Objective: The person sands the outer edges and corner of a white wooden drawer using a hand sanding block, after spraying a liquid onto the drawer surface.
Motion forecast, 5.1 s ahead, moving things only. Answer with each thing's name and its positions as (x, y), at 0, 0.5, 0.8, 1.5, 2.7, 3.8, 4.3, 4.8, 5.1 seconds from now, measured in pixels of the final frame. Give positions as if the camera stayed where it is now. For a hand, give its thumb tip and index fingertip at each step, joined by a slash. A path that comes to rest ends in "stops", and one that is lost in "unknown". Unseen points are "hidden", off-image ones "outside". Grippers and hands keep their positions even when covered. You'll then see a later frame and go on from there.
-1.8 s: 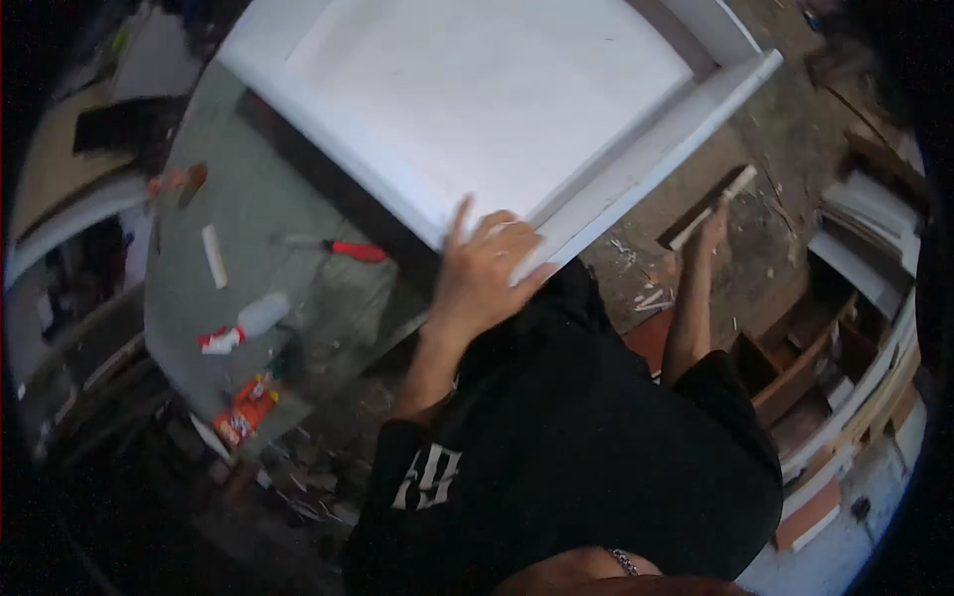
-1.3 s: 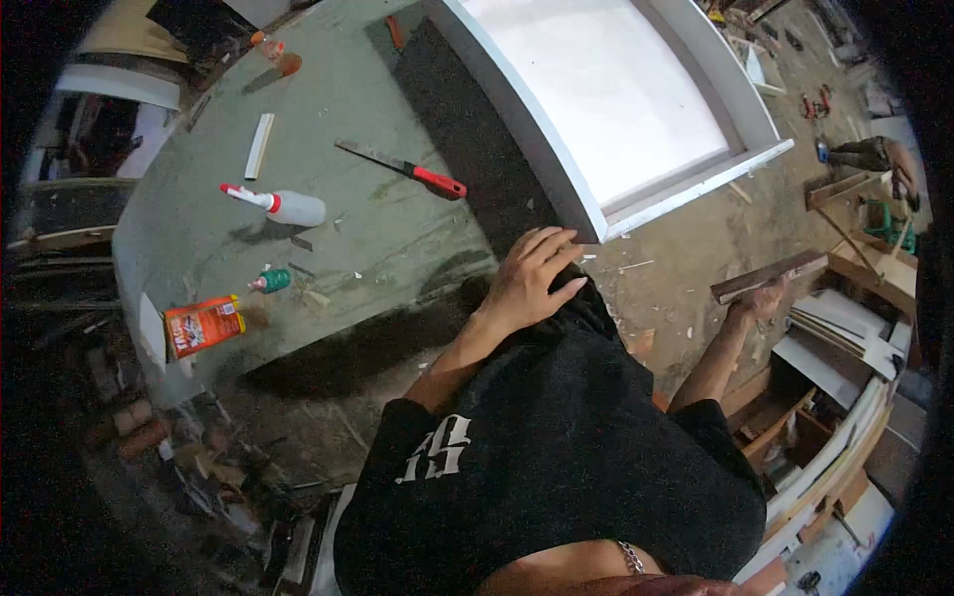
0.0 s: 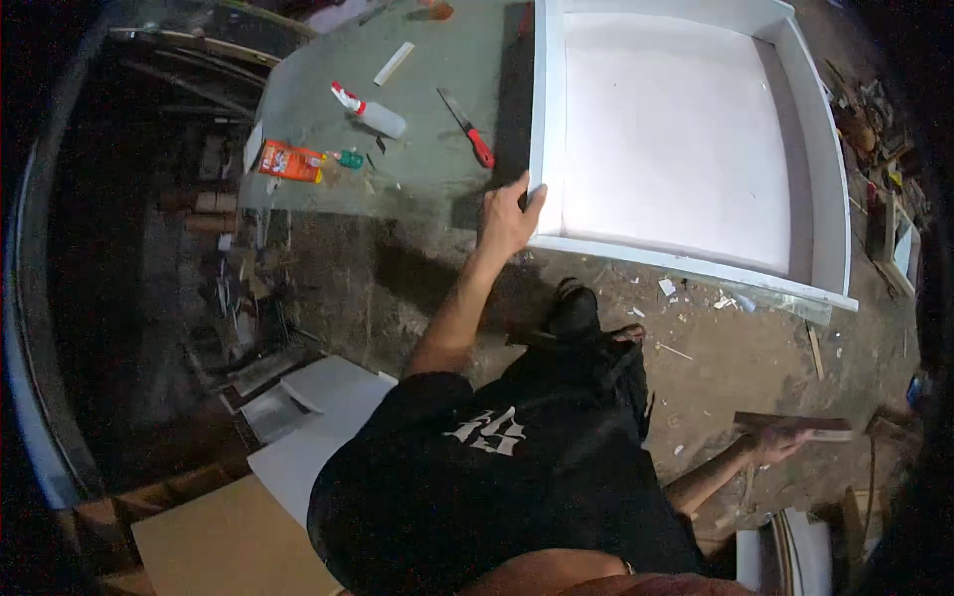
rectangular wooden sanding block: (793, 428) (587, 105) (516, 178) (526, 171) (828, 451) (870, 402) (911, 229) hidden hidden
left hand: (553, 187)/(535, 170) (607, 275)/(571, 234) (604, 256)/(556, 218) (578, 240)/(546, 215) (674, 270)/(681, 230) (838, 111)/(817, 73) (795, 80)/(784, 72) (834, 102)/(805, 85) (827, 64)/(792, 55)
right hand: (800, 434)/(813, 437) (615, 149)/(605, 85) (546, 206)/(518, 154) (556, 202)/(532, 155) (836, 456)/(840, 450) (881, 399)/(875, 399) (908, 306)/(903, 312) unknown

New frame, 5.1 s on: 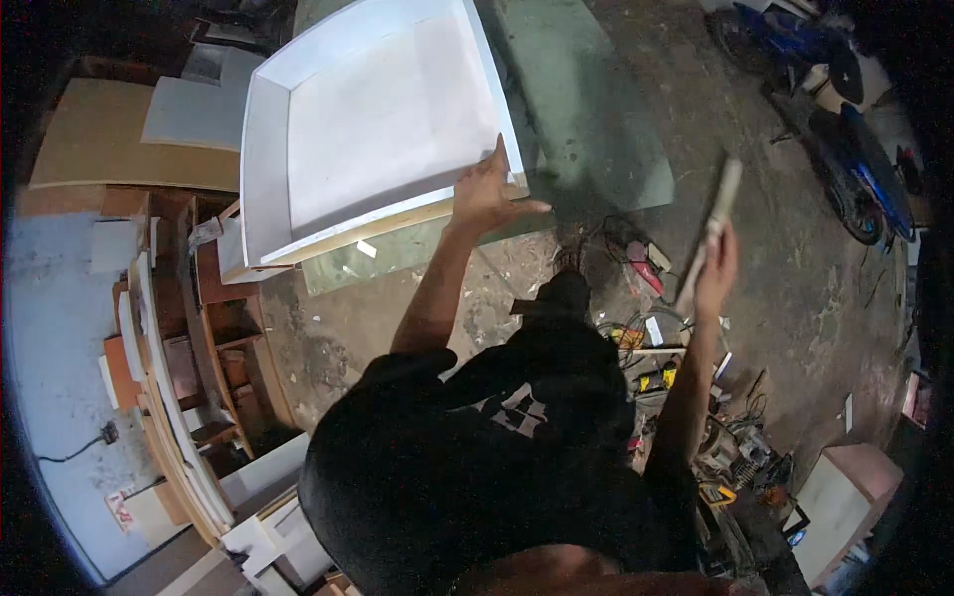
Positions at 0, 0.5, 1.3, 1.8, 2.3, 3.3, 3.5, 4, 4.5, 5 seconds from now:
rectangular wooden sanding block: (708, 235) (609, 164) (483, 168) (472, 140) (494, 96) (488, 128) (493, 118) (544, 124) (590, 133) (503, 171)
left hand: (547, 199)/(501, 139) (524, 166)/(501, 143) (486, 173)/(464, 159) (496, 170)/(479, 160) (495, 161)/(489, 151) (485, 162)/(488, 156) (495, 164)/(488, 162) (496, 145)/(493, 146) (529, 203)/(505, 148) (491, 147)/(483, 131)
right hand: (717, 240)/(725, 221) (615, 169)/(610, 145) (499, 198)/(491, 151) (487, 170)/(483, 123) (483, 111)/(489, 73) (487, 158)/(478, 112) (479, 134)/(470, 89) (476, 92)/(468, 56) (559, 97)/(560, 82) (508, 193)/(494, 156)

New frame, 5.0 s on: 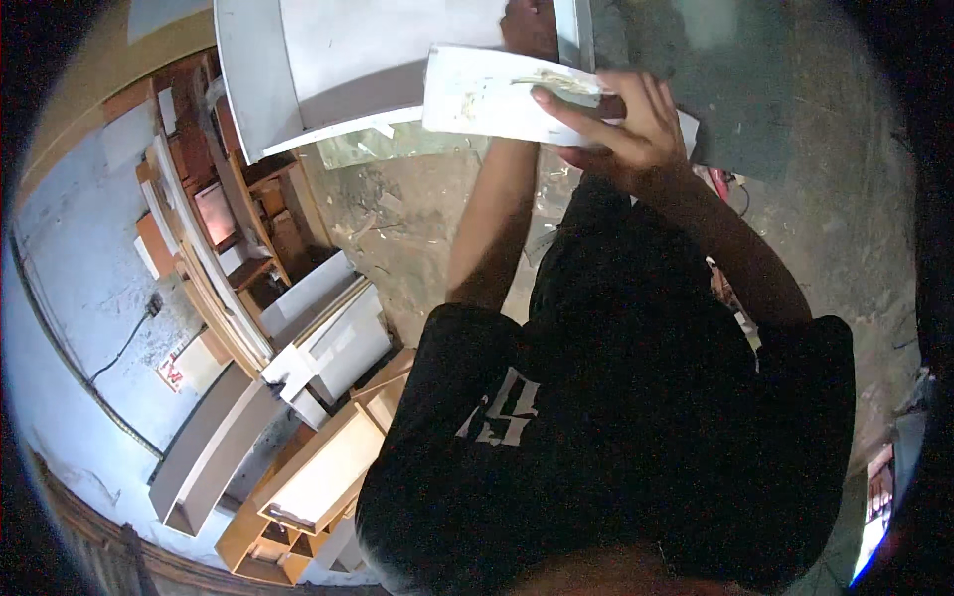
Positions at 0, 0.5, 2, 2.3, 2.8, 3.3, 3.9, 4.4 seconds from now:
rectangular wooden sanding block: (549, 107) (621, 17) hidden (516, 12) outside (532, 25) outside outside
left hand: (545, 32)/(535, 6) (565, 9)/outside outside (576, 24)/(573, 5) outside outside outside outside
right hand: (552, 136)/(536, 86) (520, 6)/outside outside (537, 28)/outside (540, 19)/outside (541, 30)/outside outside outside

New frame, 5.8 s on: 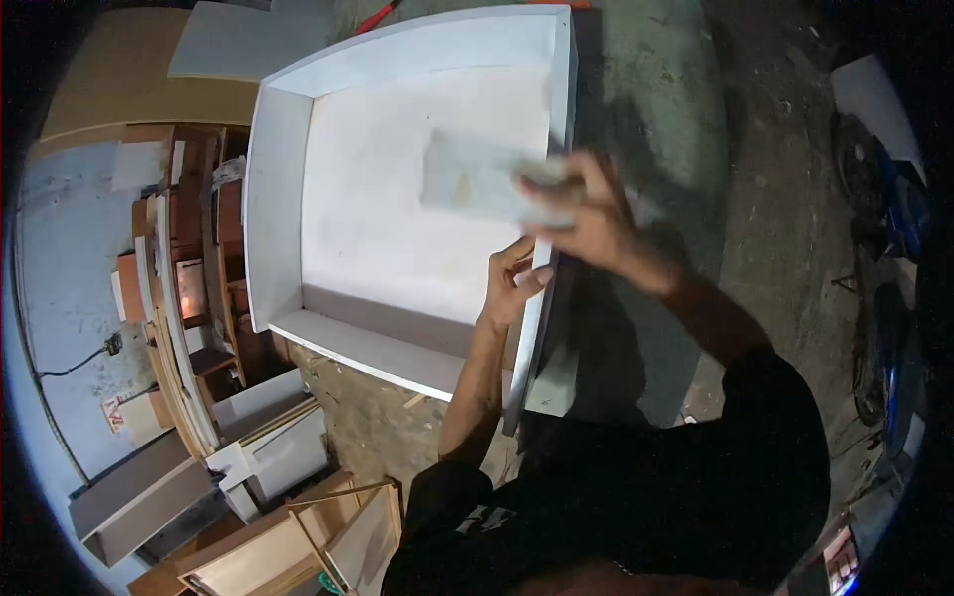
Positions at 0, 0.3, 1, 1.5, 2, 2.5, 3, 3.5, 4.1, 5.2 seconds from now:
rectangular wooden sanding block: (519, 182) (516, 92) (541, 60) (560, 39) (527, 80) (534, 92) (525, 35) outside outside outside
left hand: (551, 269)/(542, 218) (552, 277)/(543, 224) (563, 264)/(557, 210) (561, 266)/(555, 209) (558, 263)/(551, 210) (555, 275)/(547, 220) (553, 281)/(545, 224) (564, 280)/(560, 220) (555, 259)/(534, 200) (564, 202)/(544, 196)
right hand: (531, 172)/(527, 124) (531, 134)/(525, 90) (542, 50)/(549, 10) (526, 73)/(523, 29) (531, 110)/(535, 69) (534, 111)/(531, 68) (532, 54)/(534, 12) outside outside (530, 48)/(530, 12)

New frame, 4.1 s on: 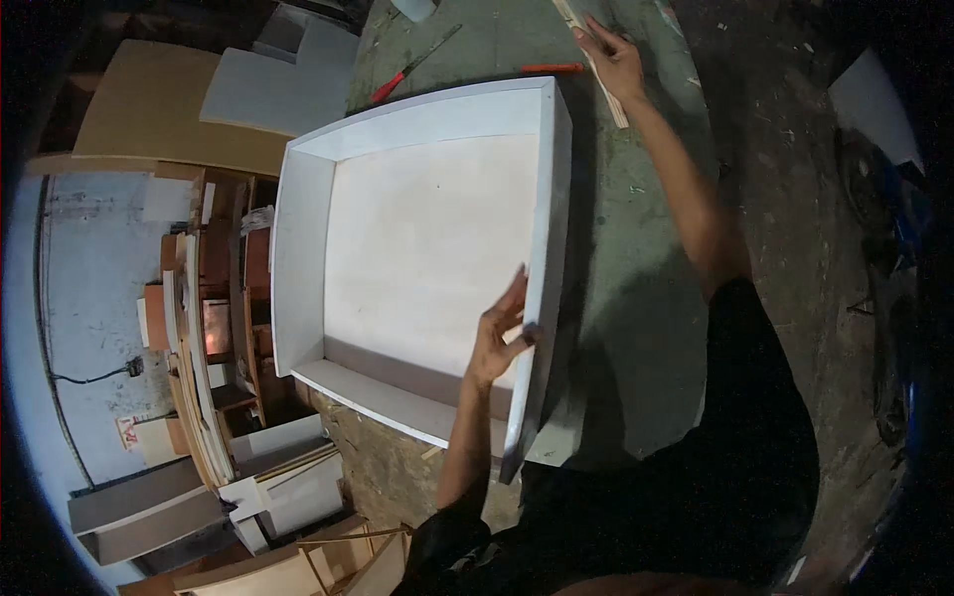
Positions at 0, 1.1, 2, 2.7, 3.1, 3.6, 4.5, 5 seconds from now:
rectangular wooden sanding block: (590, 52) (506, 78) (558, 47) (517, 46) (504, 82) (524, 52) (541, 72) (515, 149)
left hand: (540, 327)/(519, 272) (546, 273)/(527, 269) (550, 267)/(527, 257) (566, 247)/(532, 221) (566, 247)/(528, 222) (564, 255)/(529, 227) stops
right hand: (565, 41)/(571, 18) (506, 128)/(503, 92) (537, 45)/(540, 22) (509, 95)/(511, 57) (514, 112)/(514, 77) (515, 67)/(520, 38) (528, 100)/(533, 63) (530, 176)/(528, 138)

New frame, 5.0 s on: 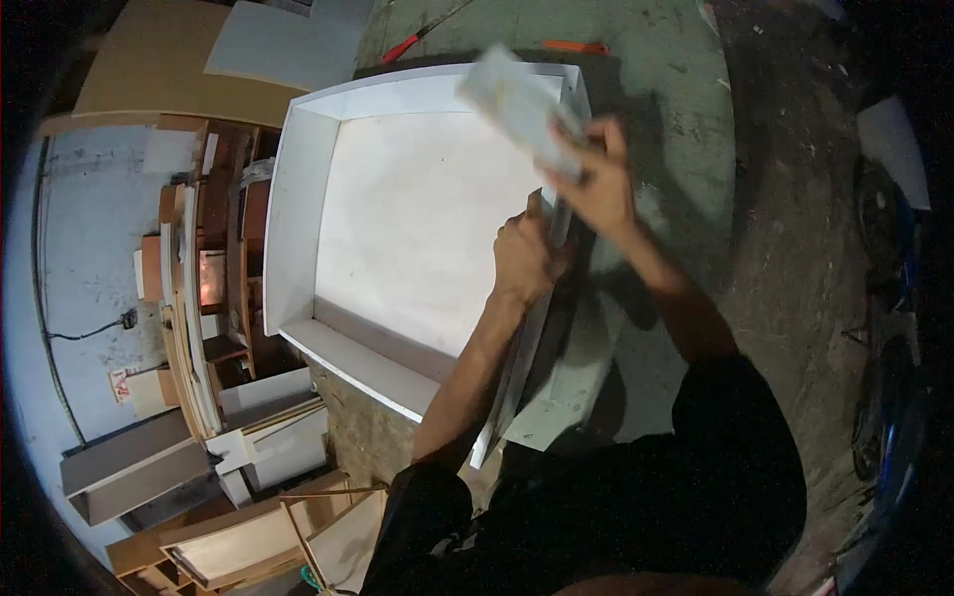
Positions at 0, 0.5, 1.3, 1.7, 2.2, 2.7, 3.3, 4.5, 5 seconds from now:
rectangular wooden sanding block: (537, 122) (527, 140) (585, 20) (529, 125) (527, 173) (507, 266) (476, 411) (367, 412) (267, 372)
left hand: (577, 244)/(538, 202) (566, 240)/(530, 195) (576, 276)/(531, 216) (578, 287)/(531, 220) (581, 291)/(529, 219) (507, 466)/(482, 407) (502, 424)/(492, 400) (409, 470)/(405, 465) (345, 362)/(347, 352)
right hand: (549, 153)/(553, 113) (545, 171)/(545, 128) (573, 29)/(582, 2) (546, 162)/(546, 121) (538, 208)/(535, 164) (532, 305)/(527, 276) (490, 431)/(485, 417) (378, 428)/(367, 408) (279, 392)/(267, 362)

